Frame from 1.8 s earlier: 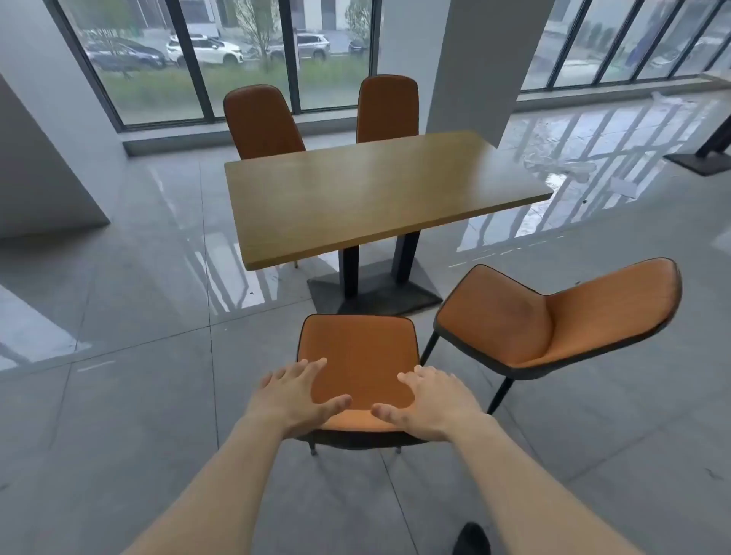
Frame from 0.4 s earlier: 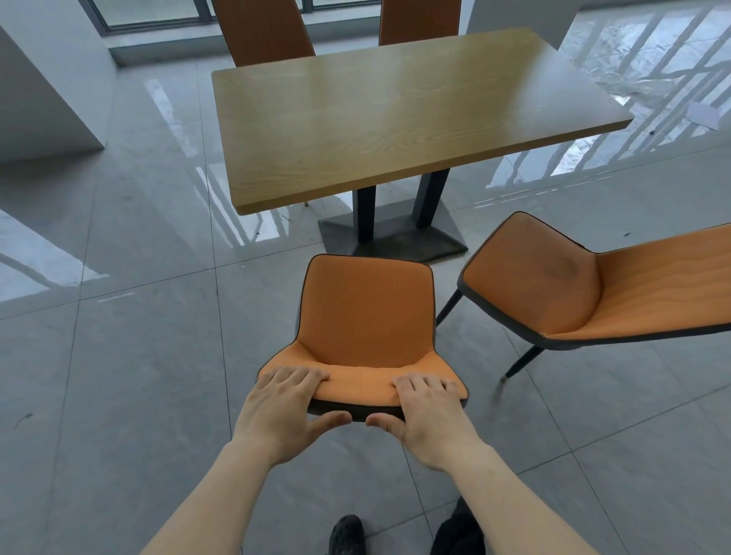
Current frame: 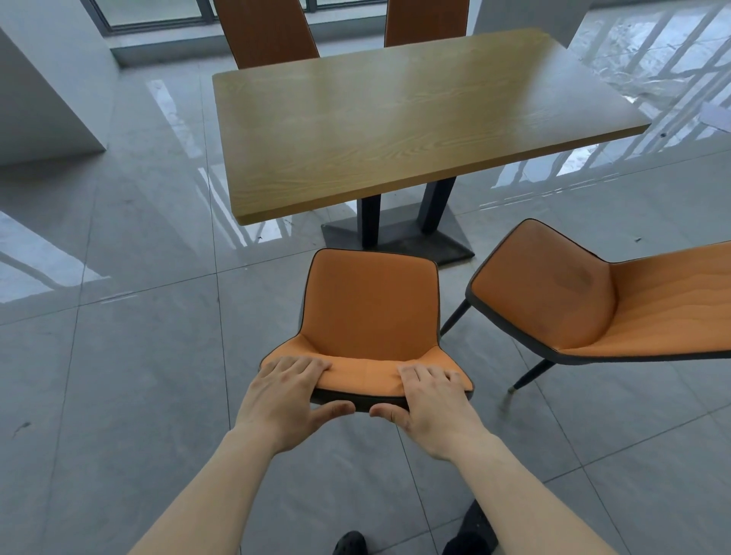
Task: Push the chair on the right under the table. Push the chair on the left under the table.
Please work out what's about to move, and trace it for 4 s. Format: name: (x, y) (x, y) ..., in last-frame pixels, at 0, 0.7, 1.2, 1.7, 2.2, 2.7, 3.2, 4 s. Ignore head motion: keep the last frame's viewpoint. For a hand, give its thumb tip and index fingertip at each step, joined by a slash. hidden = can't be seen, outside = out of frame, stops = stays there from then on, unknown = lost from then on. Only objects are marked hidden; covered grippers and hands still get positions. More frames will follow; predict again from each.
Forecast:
orange chair: (369, 331) (369, 280) (369, 263) (370, 264) (385, 268) stops
left hand: (354, 402)/(329, 359) (355, 319)/(333, 297) (361, 287)/(340, 275) (360, 290)/(341, 273) (433, 301)/(399, 237) outside outside outside
right hand: (373, 406)/(400, 368) (371, 322)/(396, 309) (376, 289)/(399, 281) (376, 292)/(402, 279) (458, 305)/(503, 252) outside outside outside

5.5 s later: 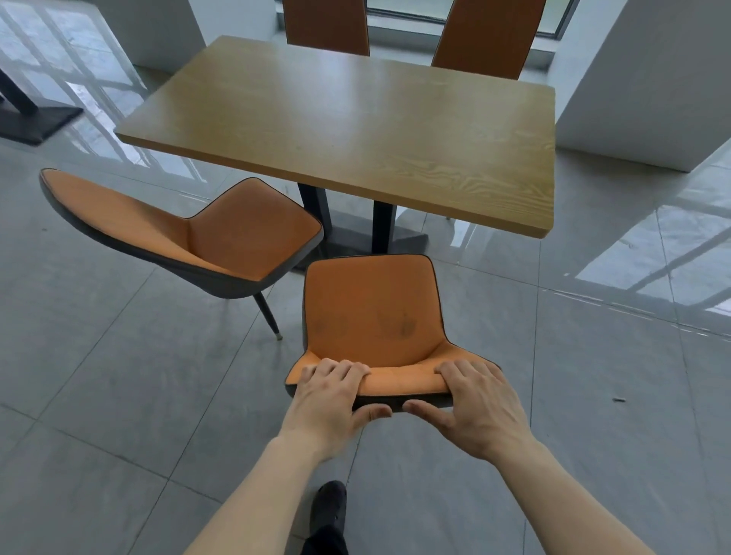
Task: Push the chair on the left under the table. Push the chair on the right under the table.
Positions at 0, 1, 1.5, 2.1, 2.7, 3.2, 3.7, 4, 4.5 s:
orange chair with stained seat: (377, 334) (377, 296) (391, 274) stops
left hand: (389, 404)/(368, 367) (365, 351)/(355, 319) (441, 330)/(423, 292) outside outside outside outside outside outside
right hand: (406, 402)/(437, 381) (378, 351)/(420, 329) (457, 341)/(501, 314) outside outside outside outside outside outside

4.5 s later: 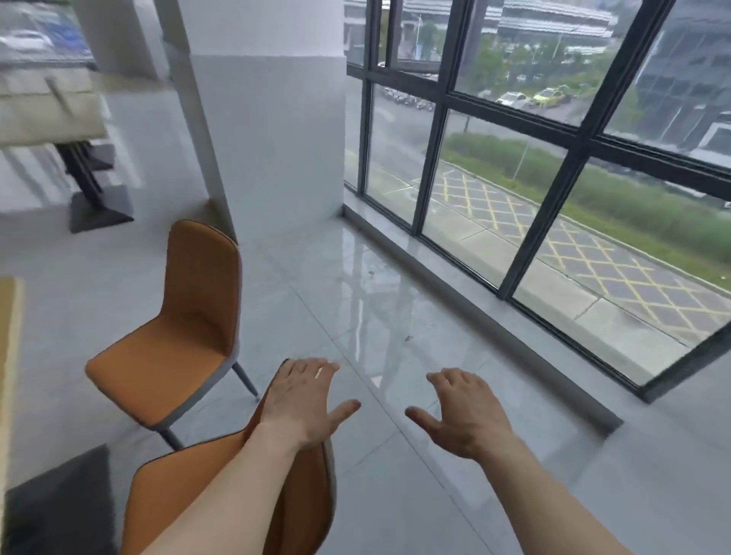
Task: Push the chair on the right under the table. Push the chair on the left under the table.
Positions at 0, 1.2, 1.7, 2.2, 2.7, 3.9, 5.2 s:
orange chair: (228, 486) (228, 486) (228, 486) (241, 464) (178, 501) (140, 544) (140, 544)
left hand: (357, 395)/(338, 355) (254, 437)/(204, 482) (319, 406)/(296, 448) (305, 402)/(285, 443) (241, 428)/(224, 474) (196, 370)/(150, 418) (203, 217)/(181, 240)
right hand: (408, 403)/(429, 370) (270, 396)/(238, 391) (322, 389)/(290, 395) (303, 391)/(277, 400) (240, 411)/(215, 421) (204, 350)/(175, 347) (200, 211)/(178, 217)

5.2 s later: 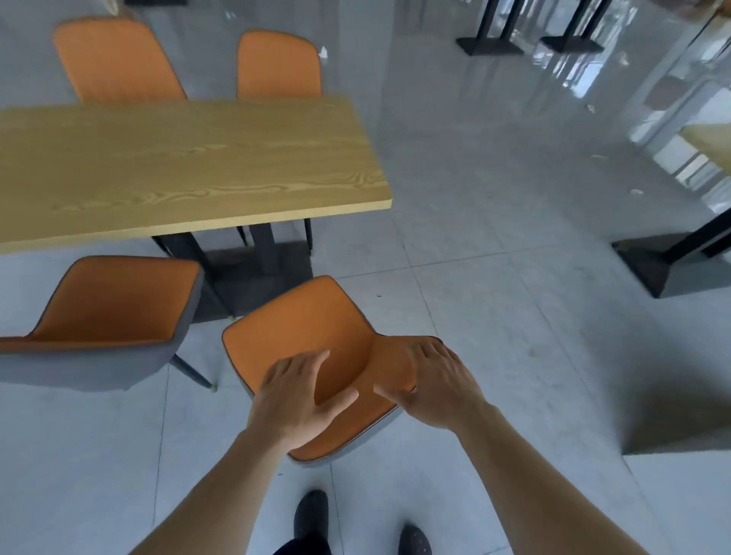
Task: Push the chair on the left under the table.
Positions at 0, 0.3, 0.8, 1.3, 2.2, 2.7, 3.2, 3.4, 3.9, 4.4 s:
orange chair: (331, 360) (331, 360) (326, 362) (325, 352) (301, 300) (297, 302) (289, 306) stops
left hand: (353, 388)/(326, 347) (376, 406)/(334, 373) (384, 422)/(345, 412) (369, 399)/(336, 396) (306, 315)/(289, 316) (290, 327)/(275, 322) (270, 338)/(257, 329) stops
right hand: (376, 384)/(404, 341) (395, 389)/(405, 342) (402, 414)/(394, 364) (389, 392)/(387, 351) (326, 312)/(346, 293) (309, 325)/(338, 308) (288, 334)/(321, 317) stops

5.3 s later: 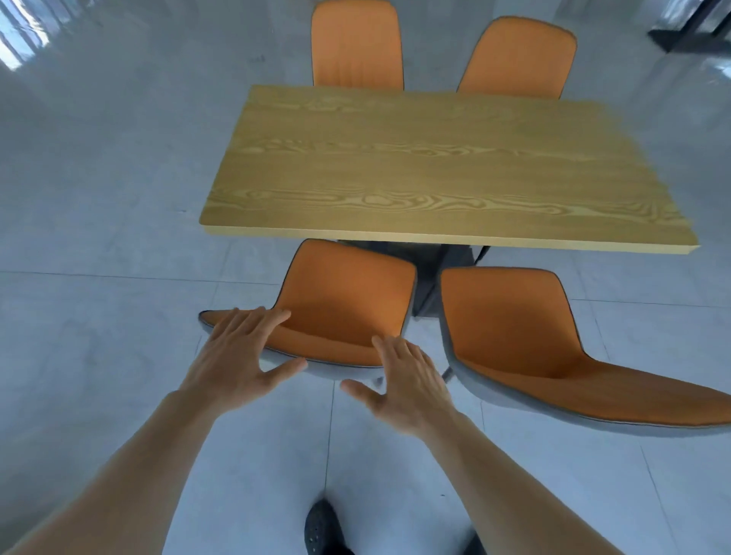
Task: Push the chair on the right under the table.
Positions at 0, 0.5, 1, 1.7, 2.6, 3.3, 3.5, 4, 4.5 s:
orange chair: (337, 307) (331, 310) (348, 324) (353, 329) (348, 326) stops
left hand: (305, 358)/(288, 310) (267, 353)/(262, 318) (314, 381)/(295, 350) (331, 390)/(309, 361) (332, 394)/(312, 350) (212, 339)/(194, 296) (65, 291)/(61, 252) outside outside
right hand: (343, 379)/(376, 332) (296, 363)/(333, 336) (346, 383)/(371, 359) (365, 391)/(384, 361) (377, 397)/(404, 352) (296, 325)/(330, 286) (144, 274)/(199, 237) (45, 133)/(101, 119) outside

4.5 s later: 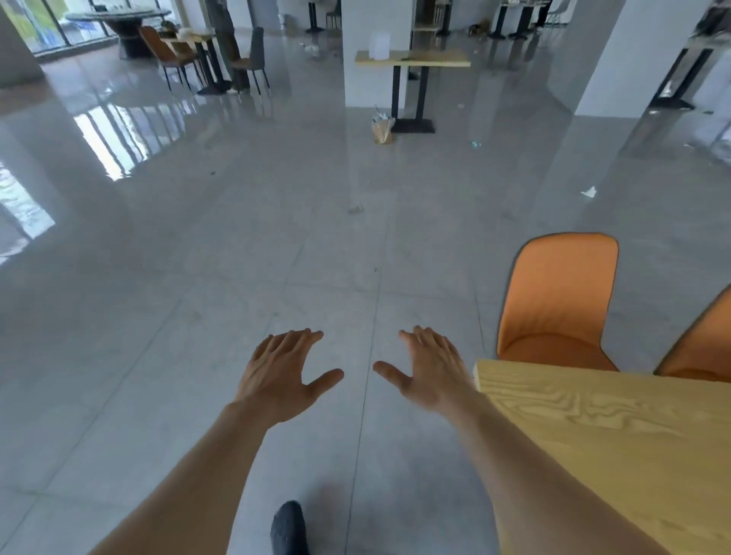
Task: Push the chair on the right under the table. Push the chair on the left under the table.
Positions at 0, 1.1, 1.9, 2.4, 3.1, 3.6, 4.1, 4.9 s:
orange chair with stained seat: (560, 303) (560, 303) (560, 303) (560, 303) (589, 308) (604, 321) (586, 308) (582, 316)
left hand: (340, 368)/(320, 327) (545, 146)/(548, 150) (635, 217)/(663, 239) (579, 226)/(599, 247) (591, 235)/(601, 257) (608, 246)/(619, 264) (596, 238)/(604, 258) (589, 238)/(598, 260)
right hand: (377, 361)/(403, 327) (563, 161)/(587, 173) (624, 229)/(630, 258) (565, 227)/(555, 256) (582, 232)/(560, 251) (599, 240)/(575, 264) (586, 232)/(562, 248) (574, 243)/(556, 263)

